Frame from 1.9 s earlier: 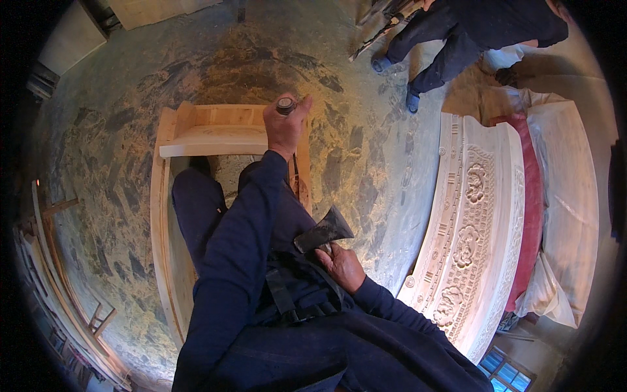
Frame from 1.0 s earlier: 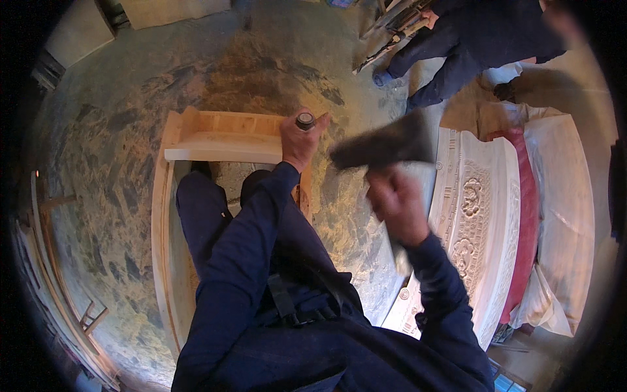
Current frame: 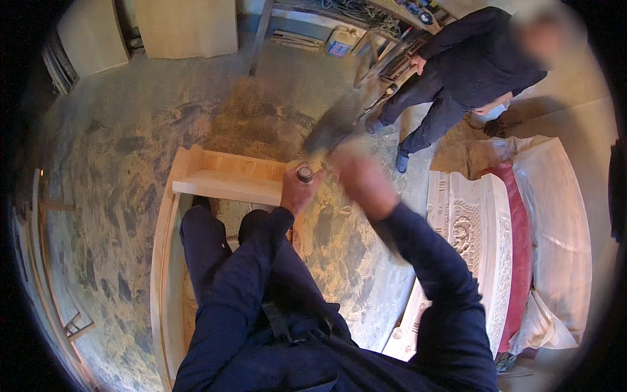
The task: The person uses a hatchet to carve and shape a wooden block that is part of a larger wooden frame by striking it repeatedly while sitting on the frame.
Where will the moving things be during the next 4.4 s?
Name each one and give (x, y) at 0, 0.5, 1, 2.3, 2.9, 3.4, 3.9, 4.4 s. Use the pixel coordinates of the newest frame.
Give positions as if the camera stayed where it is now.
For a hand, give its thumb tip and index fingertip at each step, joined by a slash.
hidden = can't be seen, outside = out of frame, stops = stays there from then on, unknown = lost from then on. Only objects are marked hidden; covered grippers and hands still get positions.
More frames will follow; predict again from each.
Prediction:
steel hatchet with wooden handle: (335, 127) (348, 114) (352, 144) hidden hidden hidden hidden (298, 256)
long chisel with metal-ringed handle: (304, 177) (294, 184) (288, 185) (292, 205) stops
left hand: (321, 174)/(307, 181) (308, 179)/(301, 181) (305, 179)/(293, 184) (299, 229)/(292, 222) (276, 218)/(270, 212) (272, 217)/(266, 213) (271, 217)/(265, 211) (279, 221)/(272, 217)
right hand: (331, 161)/(338, 163) (340, 153)/(341, 151) (339, 171)/(341, 170) (286, 280)/(282, 274) (284, 280)/(284, 273) (288, 280)/(286, 275) (286, 279)/(283, 268) (285, 279)/(283, 267)

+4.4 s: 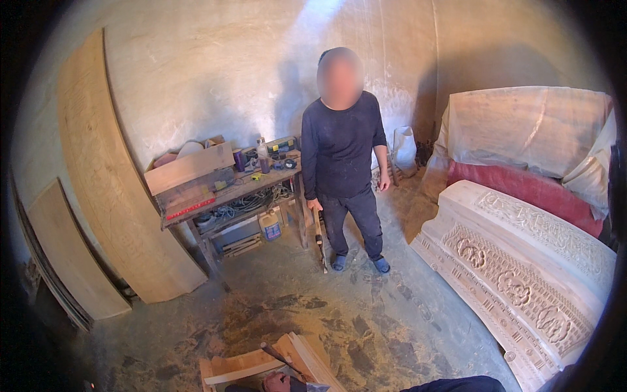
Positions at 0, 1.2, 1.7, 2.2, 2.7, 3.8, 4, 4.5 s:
steel hatchet with wooden handle: (317, 388) (319, 389) (317, 389) (318, 390) (317, 389) (342, 388) stops
long chisel with metal-ringed handle: (282, 359) (282, 359) (282, 359) (282, 359) (282, 359) (273, 347) (276, 345) (257, 355)
left hand: (290, 374)/(286, 374) (290, 374)/(287, 376) (288, 375)/(285, 376) (289, 374)/(286, 375) (289, 374)/(283, 375) (273, 333)/(274, 340) (277, 325)/(273, 332) (250, 338)/(252, 349)

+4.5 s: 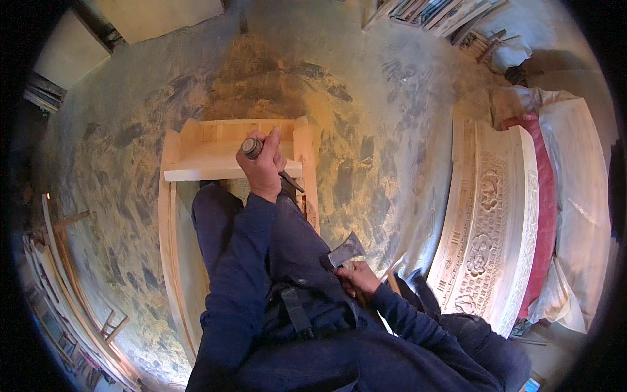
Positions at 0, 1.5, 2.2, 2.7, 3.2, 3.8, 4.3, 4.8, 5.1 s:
steel hatchet with wooden handle: (346, 252) (340, 253) (359, 263) (373, 265) (332, 272) (332, 268) stops
long chisel with metal-ringed handle: (273, 168) (229, 178) (245, 198) (271, 184) (284, 174) (314, 145) (306, 139) (297, 141) (306, 142)
left hand: (274, 129)/(267, 149) (211, 148)/(214, 167) (246, 173)/(244, 187) (283, 156)/(277, 172) (296, 144)/(285, 160) (336, 137)/(324, 146) (329, 129)/(319, 140) (320, 125)/(311, 139) (331, 130)/(320, 143)
right hand: (336, 271)/(338, 275) (334, 272)/(339, 276) (349, 278)/(357, 282) (357, 284)/(366, 289) (324, 297)/(330, 286) (325, 293)/(327, 280) stops

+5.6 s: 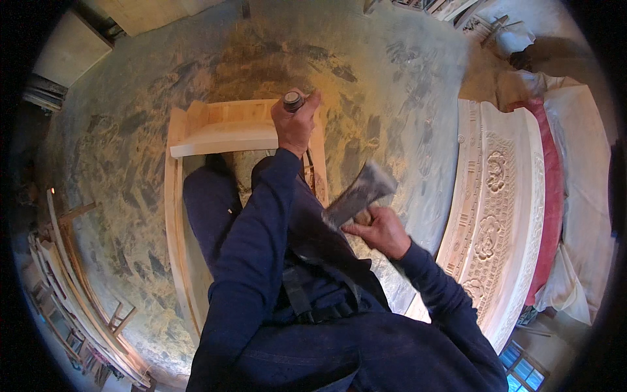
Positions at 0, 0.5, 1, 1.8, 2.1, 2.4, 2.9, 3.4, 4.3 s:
steel hatchet with wooden handle: (361, 197) (395, 64) (331, 68) (461, 78) (326, 80) outside (405, 11) (406, 186) (337, 228)
long chisel with metal-ringed handle: (295, 109) (296, 109) (296, 107) (309, 107) (309, 111) (310, 116) (306, 124) (303, 112) (280, 128)
left hand: (315, 93)/(306, 105) (318, 96)/(307, 113) (320, 98)/(316, 104) (331, 99)/(320, 111) (335, 107)/(331, 101) (336, 110)/(318, 120) (333, 114)/(316, 124) (321, 86)/(313, 98) (281, 90)/(274, 108)
right hand: (346, 228)/(358, 223) (375, 99)/(379, 119) (334, 101)/(346, 109) outside (329, 106)/(341, 106) outside/(408, 17) (380, 47)/(382, 79) (389, 211)/(398, 213) (328, 249)/(343, 250)

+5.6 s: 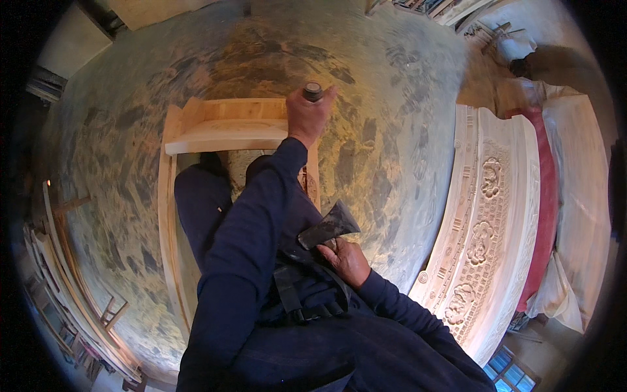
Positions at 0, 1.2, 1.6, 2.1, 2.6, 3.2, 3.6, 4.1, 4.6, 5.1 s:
steel hatchet with wooden handle: (329, 227) (340, 53) (477, 9) outside (369, 102) (361, 217) (329, 240) (320, 235) (322, 232) (324, 229)
long chisel with metal-ringed handle: (312, 100) (308, 113) (286, 114) (297, 115) (309, 145) (296, 118) (270, 112) (278, 130) (279, 128) (295, 110)
left hand: (333, 88)/(323, 102) (333, 104)/(326, 108) (306, 103)/(294, 115) (321, 107)/(306, 116) (331, 132)/(321, 142) (312, 82)/(305, 94) (278, 68)/(267, 89) (284, 93)/(273, 111) (284, 91)/(275, 108) (309, 78)/(300, 91)
right hand: (321, 247)/(333, 249) (340, 95)/(357, 94) unknown

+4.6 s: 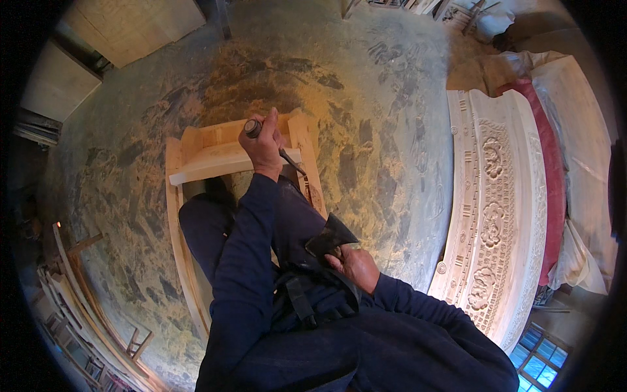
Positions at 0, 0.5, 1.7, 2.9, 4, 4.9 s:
steel hatchet with wooden handle: (331, 239) (333, 236) (334, 234) (308, 8) (310, 75) outside
long chisel with metal-ringed handle: (274, 147) (287, 126) (294, 118) (297, 121) (300, 133) (295, 127)
left hand: (273, 111)/(268, 129) (295, 94)/(289, 108) (312, 102)/(303, 116) (315, 109)/(307, 120) (322, 113)/(317, 122) (316, 118)/(306, 126)
right hand: (328, 258)/(343, 255) (329, 257)/(343, 255) (330, 255)/(341, 250) (343, 34)/(344, 49) (336, 108)/(331, 104) (337, 43)/(342, 46)

